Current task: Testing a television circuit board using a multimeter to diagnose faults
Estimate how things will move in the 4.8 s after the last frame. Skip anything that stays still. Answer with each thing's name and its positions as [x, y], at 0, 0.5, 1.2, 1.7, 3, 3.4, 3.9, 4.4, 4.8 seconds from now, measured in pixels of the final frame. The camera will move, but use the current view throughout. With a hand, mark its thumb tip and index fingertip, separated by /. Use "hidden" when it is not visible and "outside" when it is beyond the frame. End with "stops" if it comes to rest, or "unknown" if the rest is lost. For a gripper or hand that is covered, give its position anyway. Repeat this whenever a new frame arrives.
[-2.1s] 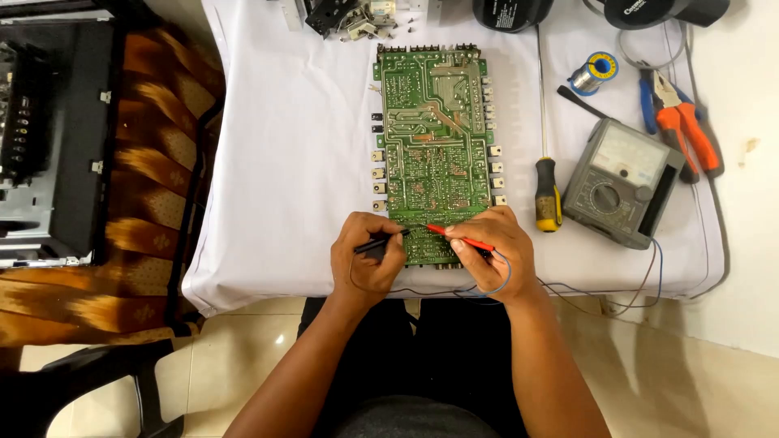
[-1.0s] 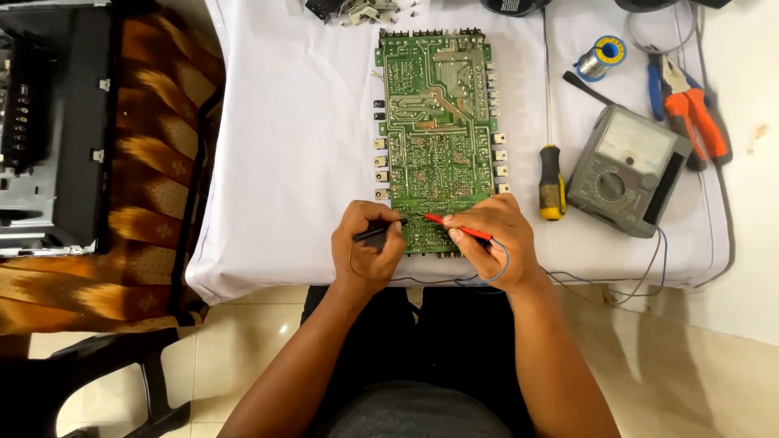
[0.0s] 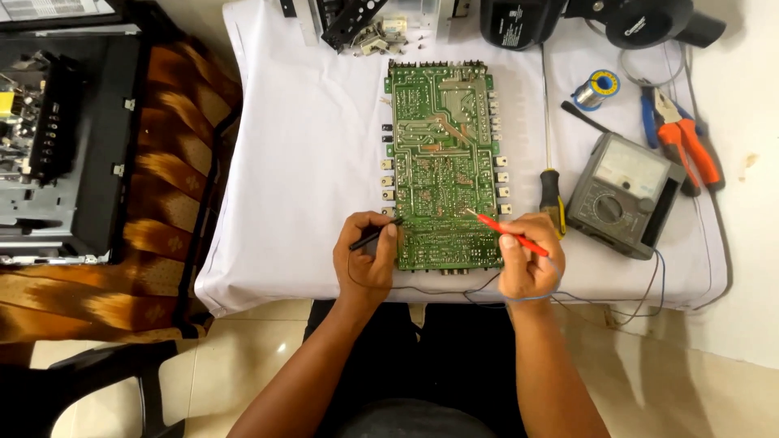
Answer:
red multimeter probe: [510, 235] [534, 232] [553, 233] [492, 235] [511, 230] [512, 229] [515, 230] [512, 234] [508, 236]
black multimeter probe: [374, 235] [361, 225] [364, 231] [386, 238] [388, 237] [392, 238] [385, 237] [409, 241] [427, 251]
left hand: [389, 228]/[386, 227] [368, 217]/[367, 214] [372, 222]/[370, 220] [406, 230]/[394, 229] [405, 227]/[395, 226] [407, 227]/[399, 225] [401, 226]/[395, 225] [427, 237]/[421, 229] [448, 250]/[452, 238]
right hand: [507, 232]/[504, 226] [528, 233]/[524, 225] [526, 245]/[529, 234] [497, 237]/[486, 222] [500, 229]/[499, 223] [502, 228]/[500, 223] [501, 228]/[503, 227] [499, 227]/[499, 226] [495, 229]/[494, 229]

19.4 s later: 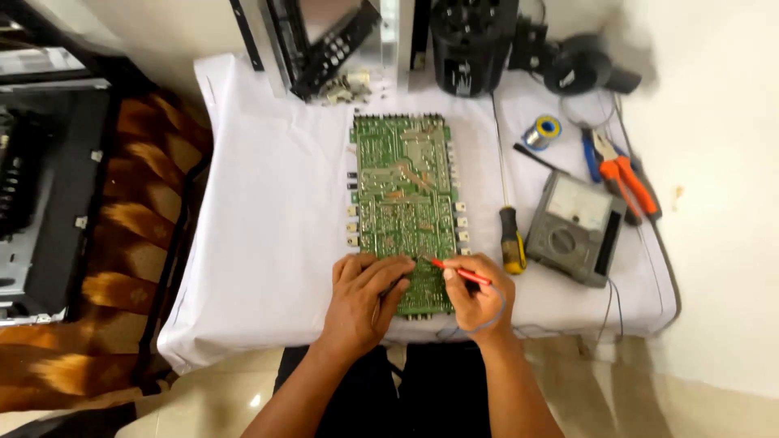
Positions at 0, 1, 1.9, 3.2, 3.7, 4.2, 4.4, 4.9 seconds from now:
red multimeter probe: [461, 271] [481, 267] [469, 277] [458, 283] stops
black multimeter probe: [392, 286] [372, 281] [373, 288] [384, 291] stops
left hand: [407, 281]/[413, 265] [389, 275]/[389, 263] [390, 283]/[388, 279] [399, 288]/[399, 284] stops
right hand: [449, 266]/[446, 265] [471, 262]/[469, 261] [456, 272]/[457, 271] [445, 280]/[443, 278] [444, 283]/[443, 284] [446, 283]/[444, 284] [443, 285]/[442, 285] [448, 279]/[448, 281]

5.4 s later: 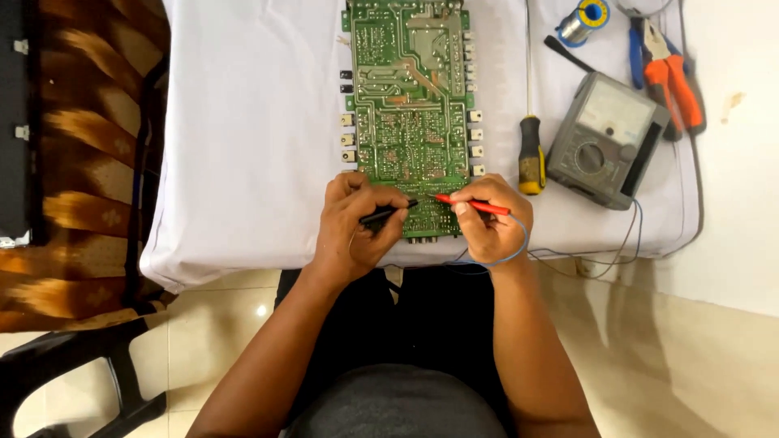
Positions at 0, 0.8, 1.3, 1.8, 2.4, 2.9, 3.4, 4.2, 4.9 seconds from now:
red multimeter probe: [472, 204] [483, 207] [476, 205] [475, 203] [473, 204] [476, 204] [485, 203] [495, 197] [501, 193]
black multimeter probe: [388, 212] [388, 207] [387, 209] [389, 212] [389, 212] [389, 212] [390, 212] [345, 196] [328, 200]
left hand: [404, 207]/[404, 202] [403, 204]/[403, 199] [402, 208]/[402, 201] [406, 210]/[404, 205] [406, 208]/[406, 203] [406, 208]/[406, 203] [405, 209]/[406, 205] [355, 186]/[347, 188] [350, 185]/[337, 195]
right hand: [458, 199]/[457, 200] [467, 200]/[464, 201] [462, 199]/[459, 200] [459, 199]/[458, 200] [459, 198]/[456, 199] [462, 197]/[460, 198] [472, 196]/[469, 198] [485, 193]/[483, 190] [489, 187]/[492, 185]

